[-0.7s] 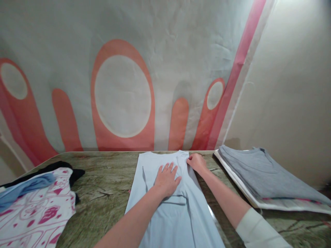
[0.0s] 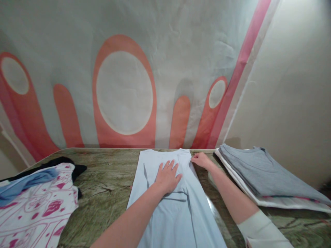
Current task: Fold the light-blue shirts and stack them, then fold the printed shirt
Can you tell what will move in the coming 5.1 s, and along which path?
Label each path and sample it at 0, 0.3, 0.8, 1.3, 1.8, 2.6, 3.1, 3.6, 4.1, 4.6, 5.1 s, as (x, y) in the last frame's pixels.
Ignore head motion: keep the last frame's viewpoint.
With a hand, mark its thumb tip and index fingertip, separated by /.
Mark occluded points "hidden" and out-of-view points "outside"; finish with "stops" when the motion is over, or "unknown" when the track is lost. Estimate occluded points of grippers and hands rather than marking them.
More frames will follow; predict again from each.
right hand: (193, 160)/(194, 163) (192, 160)/(192, 162) (194, 160)/(196, 164) (193, 161)/(194, 163) (193, 172)/(193, 164) (193, 151)/(190, 148) (173, 141)/(175, 152) unknown

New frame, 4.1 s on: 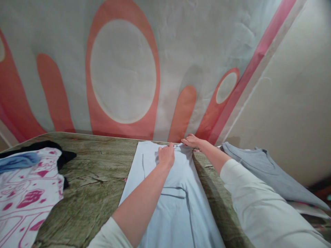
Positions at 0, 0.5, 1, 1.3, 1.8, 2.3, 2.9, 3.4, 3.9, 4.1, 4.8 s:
left hand: (173, 149)/(174, 147) (177, 151)/(179, 150) (183, 159)/(183, 152) (181, 157)/(179, 150) (155, 153)/(154, 151) (147, 159)/(144, 157) (153, 155)/(154, 153) (181, 162)/(179, 154) (176, 160)/(176, 153) (175, 159)/(174, 152) (179, 159)/(179, 156)
right hand: (184, 144)/(186, 147) (188, 146)/(184, 146) (188, 153)/(184, 146) (188, 166)/(187, 158) (191, 166)/(188, 159) (193, 166)/(188, 159) (193, 166)/(189, 158) (189, 156)/(188, 150) (186, 151)/(186, 146) (184, 154)/(183, 147) (186, 154)/(182, 148)

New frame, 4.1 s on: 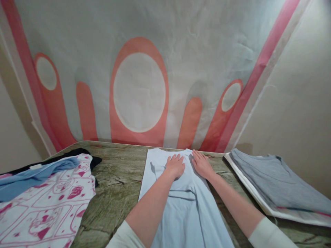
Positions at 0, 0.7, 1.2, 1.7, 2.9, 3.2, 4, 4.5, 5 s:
light-blue shirt: (180, 204) (178, 204) (178, 204) (180, 209) (180, 205) (180, 205) (178, 208) (179, 220) (176, 222)
left hand: (185, 164)/(184, 157) (189, 164)/(189, 161) (190, 166)/(188, 158) (175, 163)/(178, 158) (165, 170)/(166, 168) (167, 166)/(167, 165) (169, 174)/(174, 166) (168, 173)/(173, 166) (163, 170)/(168, 162)
right hand: (193, 160)/(192, 153) (196, 159)/(192, 154) (195, 156)/(194, 151) (188, 169)/(188, 161) (191, 164)/(192, 157) (191, 164)/(192, 157) (200, 187)/(195, 175) outside/(208, 229) outside

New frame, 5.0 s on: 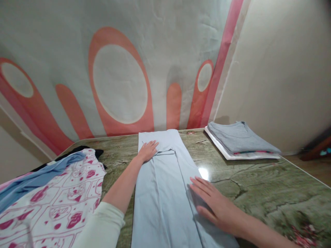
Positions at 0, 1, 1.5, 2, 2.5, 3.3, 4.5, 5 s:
left hand: (155, 149)/(159, 143) (172, 152)/(174, 152) (172, 150)/(174, 150) (172, 150)/(174, 150) (172, 149)/(173, 149) (172, 149)/(173, 149) (172, 150)/(173, 150) (177, 157)/(181, 156)
right hand: (200, 208)/(191, 187) (219, 239)/(204, 235) (228, 235)/(215, 235) (232, 235)/(222, 236) (207, 241)/(201, 228) (230, 230)/(217, 216) (243, 231)/(222, 217) unknown

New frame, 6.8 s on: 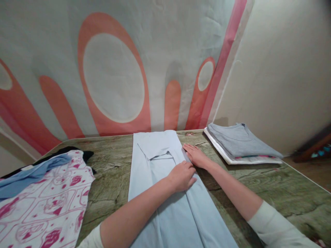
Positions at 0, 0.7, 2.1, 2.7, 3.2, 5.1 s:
light-blue shirt: (167, 181) (168, 182) (168, 185) (167, 184) (166, 182) (162, 190)
left hand: (197, 180)/(194, 175) (180, 163)/(179, 154) (210, 200)/(202, 176) outside/(234, 214) (236, 239)/(239, 217) outside
right hand: (187, 154)/(183, 148) (189, 174)/(187, 160) (197, 166)/(191, 158) (181, 157)/(177, 149) (181, 157)/(177, 150) unknown

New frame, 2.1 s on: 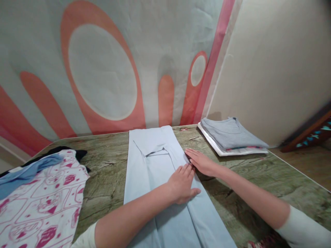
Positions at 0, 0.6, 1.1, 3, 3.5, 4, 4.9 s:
light-blue shirt: (163, 179) (162, 178) (160, 177) (155, 184) (161, 190) (163, 172) (164, 166)
left hand: (202, 190)/(195, 169) (226, 237)/(223, 201) (222, 221)/(226, 202) outside/(146, 246) unknown
right hand: (191, 160)/(185, 152) (175, 152)/(171, 145) (175, 153)/(171, 146) unknown

